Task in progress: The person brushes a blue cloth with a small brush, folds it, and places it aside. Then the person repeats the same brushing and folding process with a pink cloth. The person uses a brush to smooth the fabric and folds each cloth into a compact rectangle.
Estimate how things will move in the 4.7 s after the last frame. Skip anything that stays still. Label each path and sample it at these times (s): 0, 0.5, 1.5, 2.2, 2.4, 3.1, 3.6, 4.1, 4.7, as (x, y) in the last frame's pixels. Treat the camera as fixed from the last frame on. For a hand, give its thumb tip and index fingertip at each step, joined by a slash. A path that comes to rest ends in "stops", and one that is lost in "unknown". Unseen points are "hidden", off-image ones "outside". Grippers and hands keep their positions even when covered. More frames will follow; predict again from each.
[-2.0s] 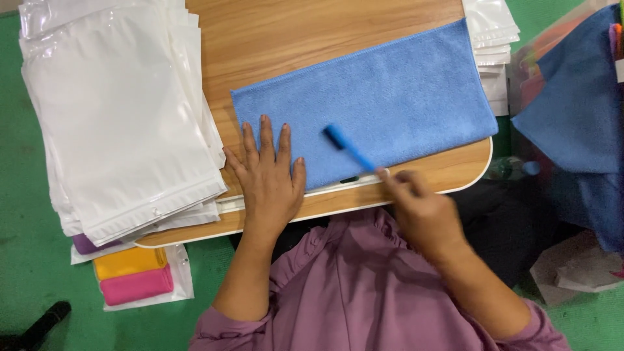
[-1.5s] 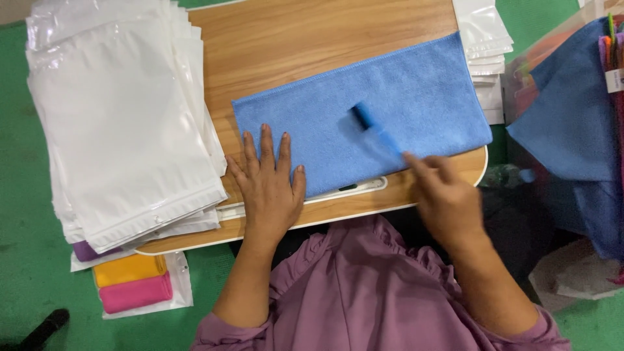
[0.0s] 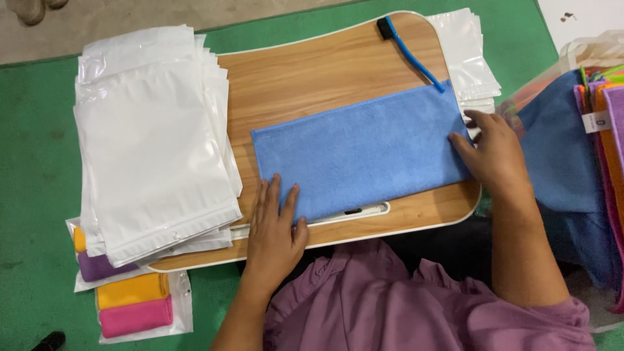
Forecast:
blue cloth: (361, 151) (364, 158) (355, 151) (339, 149) (341, 149) (358, 149) (357, 140) (354, 138) (351, 136)
left hand: (299, 220)/(295, 185) (280, 227)/(289, 212) (329, 268)/(335, 256) (307, 259)/(308, 218) (301, 258)/(307, 233) (316, 192)/(320, 164) (316, 176)/(316, 147) (314, 169)/(306, 138) (350, 173)/(345, 142)
right hand: (452, 137)/(464, 113) (464, 169)/(475, 161) unknown

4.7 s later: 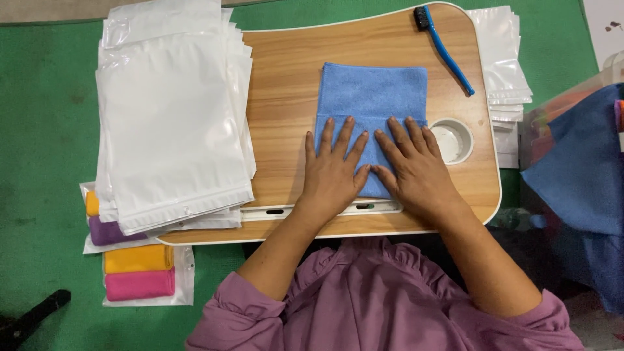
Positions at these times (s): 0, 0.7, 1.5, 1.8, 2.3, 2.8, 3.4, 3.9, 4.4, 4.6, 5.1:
blue cloth: (372, 129) (372, 132) (370, 155) (370, 155) (371, 155) (374, 127) (374, 139) (380, 138) (379, 140) (378, 140) (409, 65)
small blue brush: (443, 52) (443, 52) (443, 52) (443, 52) (443, 52) (443, 52) (443, 52) (443, 52) (443, 52) (445, 50) (501, 30)
left hand: (368, 166)/(366, 134) (384, 172)/(376, 135) (318, 130)/(315, 118) (321, 142)/(326, 123) (321, 142)/(314, 104) (312, 115)/(322, 104) (326, 150)/(321, 142) (374, 151)/(381, 123) (375, 156)/(381, 127) (380, 166)/(379, 126) (409, 89)/(411, 50)
right hand: (373, 167)/(377, 133) (388, 76)/(392, 66) (395, 153)/(388, 150) (403, 158)/(396, 154) (416, 145)/(417, 127) (428, 118)/(423, 102) (417, 142)/(420, 128) (412, 148)/(418, 134) (436, 122)/(432, 96) (459, 82)/(460, 63) (498, 90)/(501, 62)

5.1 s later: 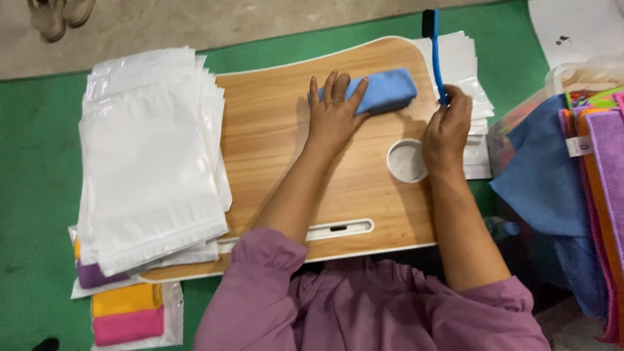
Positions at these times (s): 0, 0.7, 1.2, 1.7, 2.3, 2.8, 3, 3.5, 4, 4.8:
blue cloth: (369, 93) (384, 53) (388, 59) (394, 69) stops
small blue brush: (435, 60) (404, 79) (401, 85) (388, 90) stops
pink cloth: hidden outside outside outside outside outside outside outside outside (449, 329)
left hand: (369, 114)/(365, 80) (380, 76)/(362, 39) (388, 88)/(386, 50) (486, 141)/(493, 103) outside outside outside outside outside outside
right hand: (444, 110)/(442, 86) (418, 121)/(413, 94) (412, 115)/(420, 94) (479, 129)/(490, 106) outside outside outside unknown

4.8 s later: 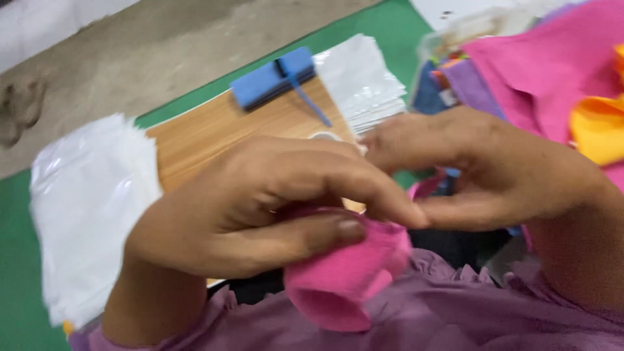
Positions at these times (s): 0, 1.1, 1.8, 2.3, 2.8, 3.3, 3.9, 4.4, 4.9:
small blue brush: (303, 95) (303, 95) (303, 95) (291, 126) (326, 157) (273, 229) (284, 241) (371, 158) (306, 194)
pink cloth: (349, 268) (229, 112) (252, 143) (256, 149) (264, 150) (262, 149) (262, 148) (256, 149) (261, 151)
left hand: (357, 223)/(409, 217) (14, 211)/(34, 213) (199, 250)/(215, 235) (221, 231)/(213, 210) (222, 235)/(205, 203) (220, 233)/(205, 203) (221, 234)/(207, 203) (221, 235)/(208, 203) (230, 237)/(223, 209)
right hand: (398, 208)/(369, 184) (392, 52)/(377, 40) (324, 99)/(323, 84) (313, 149)/(292, 135) (340, 181)/(326, 167) (291, 241)/(277, 234) (308, 252)/(283, 243) (388, 191)/(378, 168) (319, 203)/(316, 198)

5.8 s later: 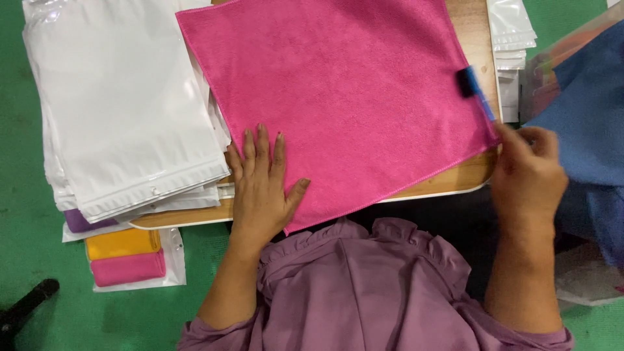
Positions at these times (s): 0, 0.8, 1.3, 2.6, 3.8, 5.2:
small blue brush: (485, 104) (449, 92) (443, 81) (339, 183) (348, 135) (385, 144)
pink cloth: (341, 90) (337, 90) (337, 90) (363, 123) (360, 123) (363, 131)
right hand: (507, 146)/(498, 124) (467, 142)/(457, 116) (457, 118)/(456, 95) (376, 202)/(361, 191) (384, 155)/(373, 148) (418, 177)/(409, 162)

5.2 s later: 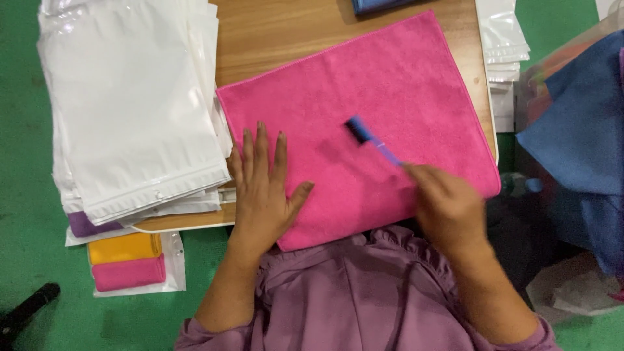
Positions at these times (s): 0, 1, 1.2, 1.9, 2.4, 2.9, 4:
small blue brush: (382, 150) (407, 100) (484, 79) (449, 59) (425, 58) (332, 168) (473, 109)
left hand: (315, 182)/(284, 131) (309, 169)/(276, 124) (311, 169)/(278, 124) (308, 168)/(276, 124) (306, 167)/(276, 124) (297, 193)/(262, 144) (308, 190)/(273, 144)
right hand: (415, 182)/(406, 167) (436, 141)/(419, 119) (498, 126)/(491, 98) (467, 117)/(460, 78) (446, 98)/(435, 73) (369, 190)/(354, 180) (495, 153)/(487, 129)

